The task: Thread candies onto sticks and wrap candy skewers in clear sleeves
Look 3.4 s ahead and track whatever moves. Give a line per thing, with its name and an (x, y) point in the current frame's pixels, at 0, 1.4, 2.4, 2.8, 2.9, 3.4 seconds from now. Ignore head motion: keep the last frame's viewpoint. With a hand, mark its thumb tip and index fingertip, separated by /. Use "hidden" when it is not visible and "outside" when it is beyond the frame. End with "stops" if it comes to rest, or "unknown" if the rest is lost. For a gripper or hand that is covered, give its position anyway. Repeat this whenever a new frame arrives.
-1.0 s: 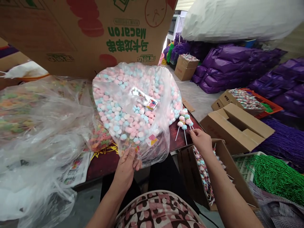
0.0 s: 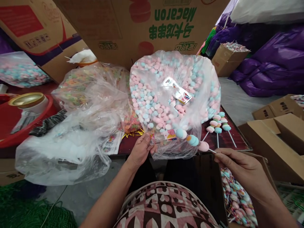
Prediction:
pastel candy skewer: (193, 140) (161, 137) (187, 143) (188, 146) (191, 145) (189, 148)
clear printed candy sleeve: (162, 137) (161, 148) (158, 139) (159, 140) stops
left hand: (151, 134)/(150, 142) (161, 142)/(158, 151) (145, 137)/(148, 143) stops
right hand: (215, 154)/(214, 153) (176, 150)/(174, 154) (209, 155)/(208, 157) (214, 159)/(214, 162) (214, 159)/(215, 162) (212, 159)/(210, 157)

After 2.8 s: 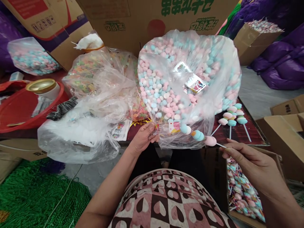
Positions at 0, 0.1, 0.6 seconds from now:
right hand: (225, 150)/(225, 153) (226, 150)/(226, 154) (224, 150)/(220, 149)

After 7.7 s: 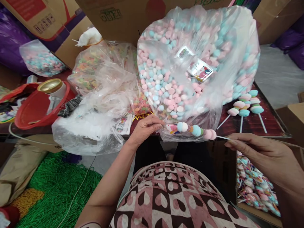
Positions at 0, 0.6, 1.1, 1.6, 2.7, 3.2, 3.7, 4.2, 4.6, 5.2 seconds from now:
pastel candy skewer: (196, 130) (196, 114) (190, 102) (170, 115) (185, 108) (204, 133) (200, 139) (190, 113) (169, 121) (187, 106)
clear printed candy sleeve: (166, 128) (169, 118) (174, 128) (174, 134) (173, 127) (167, 128) (169, 132) (177, 135) (177, 136) (178, 127)
left hand: (162, 126)/(164, 125) (165, 122)/(164, 122) (167, 129)/(170, 129) (170, 130)/(172, 130) (164, 125)/(164, 131) (156, 127)/(159, 130) (160, 128)/(163, 128) (167, 132)/(170, 133) (170, 130)/(171, 131) (158, 120)/(166, 110)
right hand: (228, 143)/(228, 138) (216, 137)/(212, 137) (189, 124)/(186, 122) (177, 133)/(176, 130) (188, 127)/(185, 128) (218, 146)/(219, 154) (218, 151)/(216, 156) (195, 134)/(191, 128) (179, 134)/(178, 134) (187, 127)/(189, 129)

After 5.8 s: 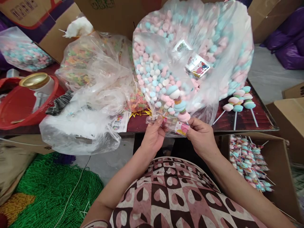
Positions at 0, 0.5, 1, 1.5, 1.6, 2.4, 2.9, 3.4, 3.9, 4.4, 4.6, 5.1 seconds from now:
pastel candy skewer: (180, 106) (192, 129) (188, 135) (194, 130) (189, 130) (185, 132) (174, 126) (165, 120) (159, 121) (163, 120) (162, 117) (167, 103)
clear printed candy sleeve: (170, 125) (157, 116) (159, 117) (156, 115) (157, 116) (160, 118) (163, 116) (158, 116) (154, 119) (159, 116) (158, 112) (165, 100)
left hand: (163, 114)/(161, 114) (148, 109)/(151, 108) (152, 109)/(153, 109) (149, 109)/(150, 107) (149, 109)/(150, 108) (154, 109)/(154, 105) (165, 110)/(168, 112) (166, 112)/(170, 115) (159, 112)/(163, 110) (166, 116)/(172, 118) (168, 116)/(171, 117) (169, 120)/(173, 121)
right hand: (179, 124)/(182, 127) (207, 145)/(197, 145) (201, 147)/(195, 149) (205, 146)/(199, 145) (203, 146)/(197, 144) (197, 146)/(191, 146) (186, 141)/(180, 141) (179, 139)/(175, 136) (178, 139)/(173, 139) (173, 133)/(171, 139) (176, 136)/(172, 136) (178, 132)/(173, 134)

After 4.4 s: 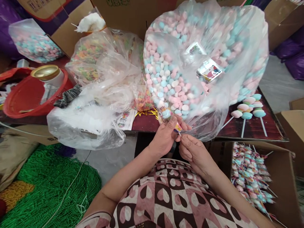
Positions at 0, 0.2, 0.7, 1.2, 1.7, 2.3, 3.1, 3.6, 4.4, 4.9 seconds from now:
pastel candy skewer: (172, 121) (172, 118) (177, 104) (169, 110) (172, 105) (163, 114) (168, 114) (172, 111) (191, 123) (174, 117)
clear printed candy sleeve: (169, 117) (168, 113) (176, 102) (168, 108) (170, 103) (161, 113) (166, 110) (171, 108) (194, 122) (176, 115)
left hand: (178, 117)/(182, 120) (179, 118)/(180, 118) (179, 121)/(182, 123) (180, 123)/(179, 131) (166, 116)/(169, 114) (175, 123)/(173, 130) (173, 112)/(174, 104) (185, 120)/(186, 123) (188, 132)/(182, 136) (169, 128)/(166, 134)
right hand: (181, 135)/(178, 141) (183, 138)/(179, 137) (186, 135)/(180, 136) (186, 134)/(180, 135) (186, 132)/(181, 137) (181, 134)/(179, 137) (180, 136)/(177, 141) (178, 137)/(174, 142) (180, 121)/(185, 116) (166, 120)/(170, 114)

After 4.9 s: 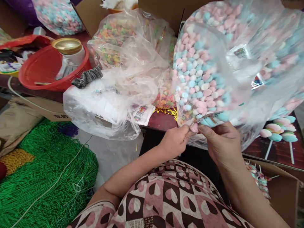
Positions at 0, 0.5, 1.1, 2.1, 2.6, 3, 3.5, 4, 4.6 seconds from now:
pastel candy skewer: (207, 122) (156, 102) (157, 102) (182, 107) (200, 122) (194, 112) (196, 110) (202, 134) (185, 133)
clear printed candy sleeve: (210, 121) (157, 100) (158, 100) (184, 105) (203, 119) (195, 110) (197, 107) (202, 136) (184, 136)
gold twist tie: hidden hidden (177, 114) (179, 122) (185, 134) (187, 125) (190, 124) (203, 113) (193, 117)
left hand: (199, 133)/(190, 138) (159, 113)/(161, 120) (159, 112)/(163, 119) (179, 117)/(178, 128) (187, 129)/(184, 141) (187, 119)/(186, 132) (189, 121)/(189, 128) (201, 158)/(212, 148) (173, 110)/(181, 133)
right hand: (198, 124)/(202, 118) (173, 110)/(173, 110) (181, 113)/(179, 112) (185, 124)/(181, 122) (187, 130)/(184, 128) (188, 124)/(187, 127) (192, 126)/(190, 128) (207, 114)/(206, 116) (196, 121)/(193, 124)

